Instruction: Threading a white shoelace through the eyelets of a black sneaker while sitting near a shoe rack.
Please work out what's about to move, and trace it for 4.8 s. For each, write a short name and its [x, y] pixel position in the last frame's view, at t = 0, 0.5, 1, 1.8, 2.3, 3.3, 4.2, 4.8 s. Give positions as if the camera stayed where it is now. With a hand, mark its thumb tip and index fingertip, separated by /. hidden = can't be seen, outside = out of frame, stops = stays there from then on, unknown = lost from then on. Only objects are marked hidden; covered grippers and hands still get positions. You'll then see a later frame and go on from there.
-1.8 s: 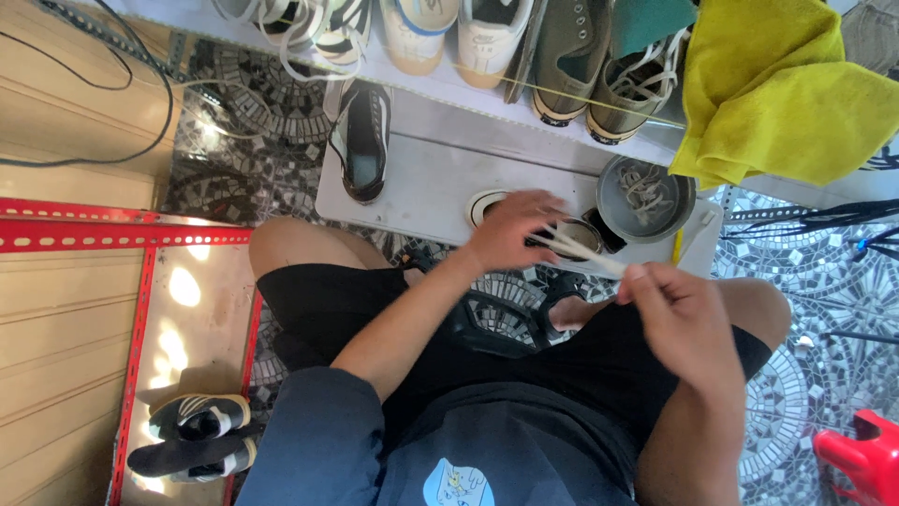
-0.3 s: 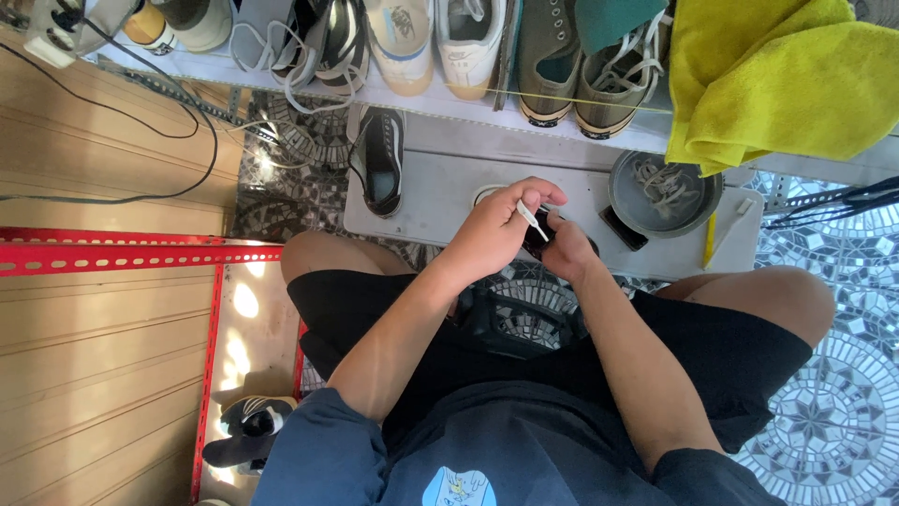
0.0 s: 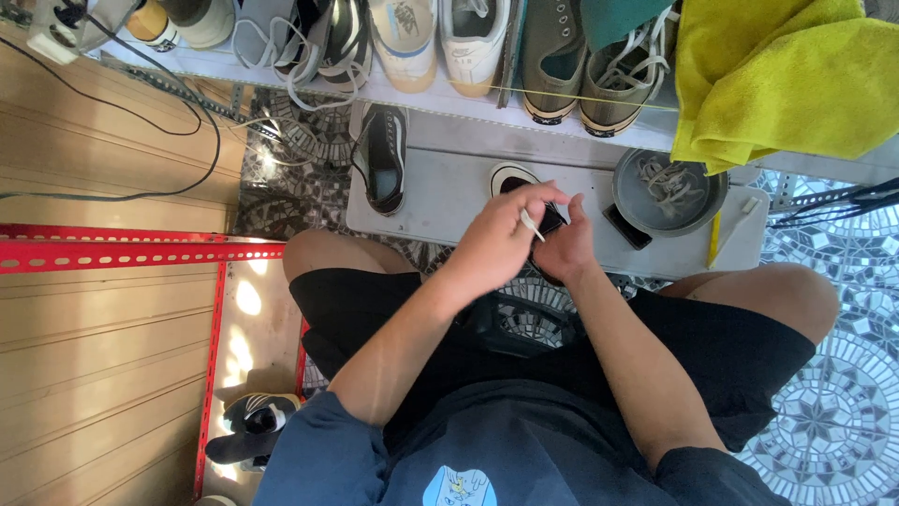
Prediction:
black sneaker with white toe cap: [534, 218] [533, 218] [529, 212] [529, 215] [529, 215] [527, 215] [527, 222] [511, 221]
white shoelace: [532, 225] [548, 251] [538, 248] [548, 251] [542, 251] [518, 209] [508, 199] [481, 190]
left hand: [537, 194]/[568, 196] [593, 333]/[609, 312] [585, 325]/[594, 293] [510, 232]/[508, 240] [535, 240]/[525, 263] [537, 232]/[508, 216] [519, 225]/[519, 212] [534, 215]/[531, 206]
right hand: [585, 190]/[528, 197] [588, 198]/[530, 194] [549, 212]/[527, 228] [574, 306]/[567, 320] [562, 320]/[565, 334] [576, 249]/[591, 282] [564, 192]/[567, 195] [479, 190]/[489, 174]

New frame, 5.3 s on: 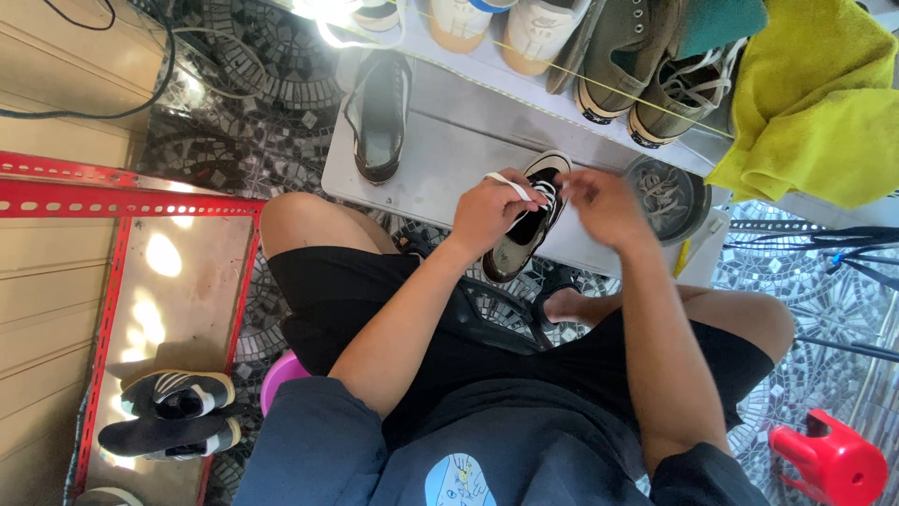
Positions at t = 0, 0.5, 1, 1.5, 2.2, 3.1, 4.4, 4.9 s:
left hand: [535, 202]/[541, 207] [518, 180]/[523, 205] [516, 186]/[523, 206] [510, 173]/[520, 191] [522, 183]/[523, 177] [526, 184]/[520, 184] [530, 194]/[525, 191] [525, 198]/[526, 194]
right hand: [572, 193]/[558, 183] [541, 208]/[539, 199] [536, 216]/[544, 207] [547, 187]/[547, 201] [546, 178]/[546, 191] [551, 185]/[549, 192] [569, 186]/[562, 169] [565, 189]/[558, 175]

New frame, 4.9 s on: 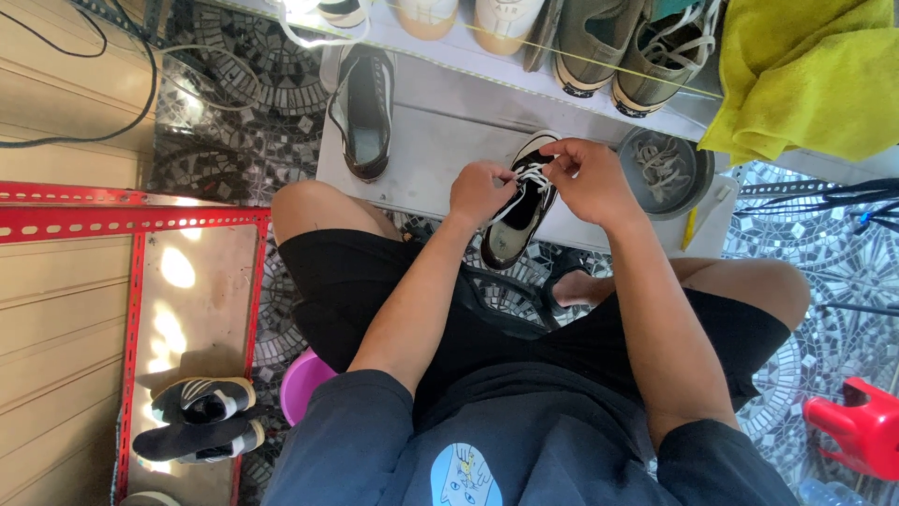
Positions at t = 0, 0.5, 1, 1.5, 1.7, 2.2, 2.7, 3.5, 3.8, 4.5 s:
left hand: [513, 182]/[515, 178] [511, 181]/[509, 178] [516, 184]/[517, 179] [514, 181]/[521, 176] [524, 207]/[515, 198] [517, 195]/[519, 196] [520, 188]/[515, 201] [539, 198]/[530, 200] [547, 206]/[536, 205] [549, 213]/[545, 216]
right hand: [549, 169]/[542, 154] [551, 173]/[543, 160] [553, 169]/[546, 157] [554, 165]/[548, 152] [555, 164]/[548, 151] [554, 166]/[545, 153] [553, 168]/[545, 155] [548, 160]/[540, 149] [540, 158]/[533, 145] [527, 157]/[518, 149]

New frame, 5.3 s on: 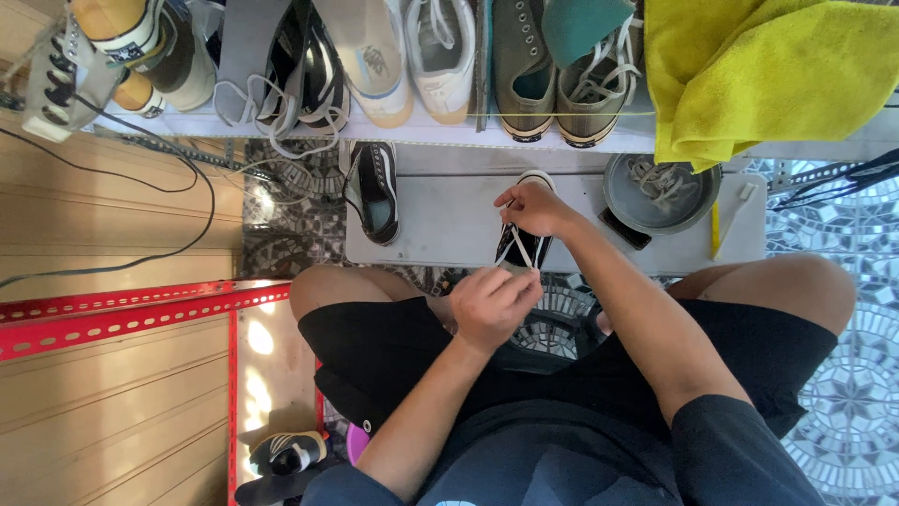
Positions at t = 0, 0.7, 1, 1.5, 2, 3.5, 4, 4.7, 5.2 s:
white shoelace: [518, 242] [533, 256] [532, 254] [530, 252] [535, 255] [513, 233] [517, 239] [557, 240] [566, 253]
left hand: [536, 271]/[532, 277] [573, 295]/[566, 307] [567, 292]/[561, 303] [572, 311]/[570, 312] [601, 337]/[590, 336] [484, 254]/[492, 265] [483, 250]/[491, 263] [501, 258]/[483, 245] [499, 227]/[503, 226]
right hand: [503, 214]/[496, 210] [502, 210]/[497, 203] [499, 215]/[495, 205] [504, 204]/[504, 201] [541, 262]/[548, 291] [506, 251]/[502, 261] [541, 247]/[542, 257] [660, 284]/[653, 312] [663, 324]/[654, 341]

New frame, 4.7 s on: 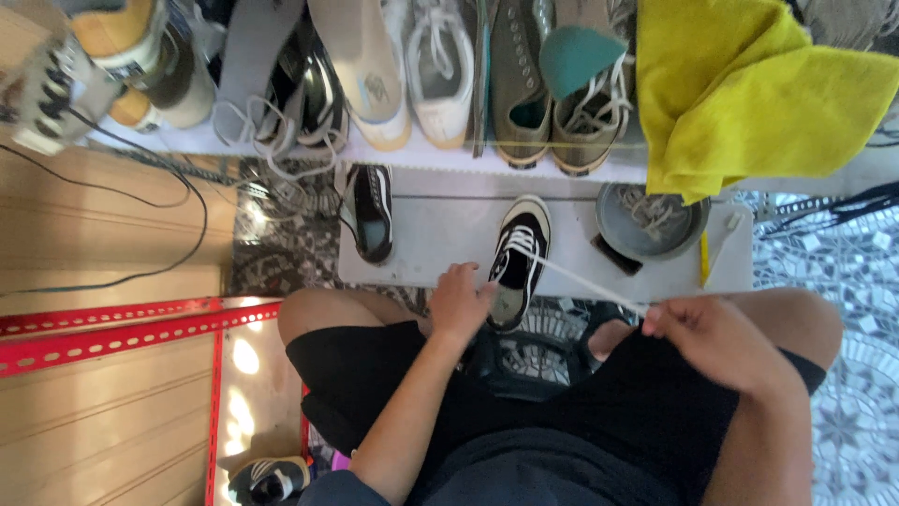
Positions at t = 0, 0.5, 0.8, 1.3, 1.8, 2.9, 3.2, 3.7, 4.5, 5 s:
white shoelace: [551, 266] [559, 278] [559, 285] [555, 288] [540, 283] [541, 273] [533, 258] [539, 266] [538, 270] [527, 267]
left hand: [494, 282]/[477, 268] [493, 250]/[496, 250] [496, 252]/[494, 255] [523, 276]/[517, 266] [525, 266]/[522, 260] [513, 252]/[525, 242] [550, 279]/[548, 269] [593, 322]/[567, 298] [577, 321]/[556, 297] [541, 307]/[536, 296]
right hand: [651, 312]/[645, 340] [655, 352]/[646, 369] [627, 365]/[618, 373] [619, 380]/[606, 381] [583, 370]/[574, 366] [567, 306]/[569, 324] [542, 270]/[543, 266] [531, 274]/[535, 269] [528, 267]/[544, 259] [527, 271]/[535, 260]

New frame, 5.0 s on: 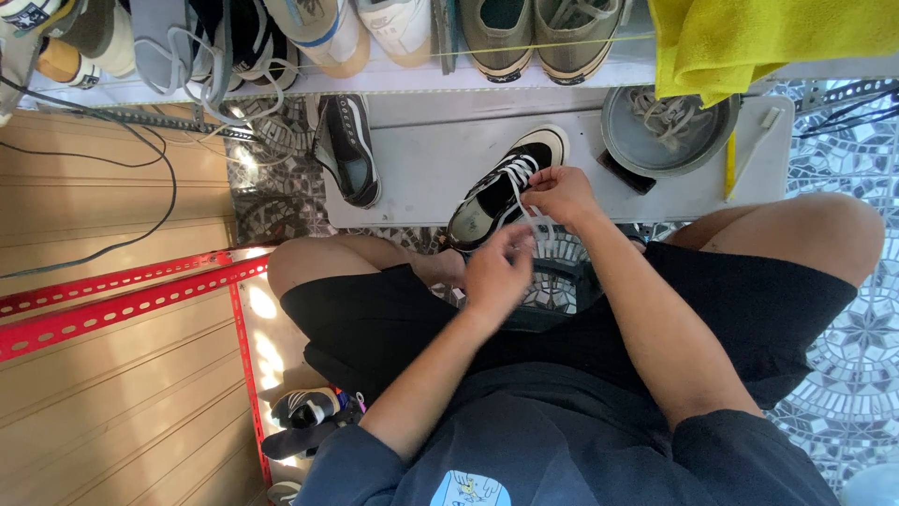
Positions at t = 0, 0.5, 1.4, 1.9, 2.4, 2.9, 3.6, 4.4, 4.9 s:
white shoelace: [523, 195] [516, 186] [516, 184] [515, 178] [520, 182] [519, 185] [511, 182] [497, 177] [488, 173]
left hand: [533, 243]/[528, 230] [501, 188]/[506, 184] [508, 184]/[506, 186] [503, 185]/[503, 188] [500, 187]/[501, 189] [496, 185]/[496, 188] [477, 170]/[478, 171] [449, 148]/[450, 148] [420, 136]/[427, 137]
right hand: [523, 200]/[532, 187] [519, 195]/[534, 185] [515, 189]/[521, 188] [519, 179]/[522, 182] [552, 190]/[536, 181] [553, 195]/[535, 183] [547, 197]/[532, 187] [521, 189]/[524, 193] [519, 187]/[520, 189]

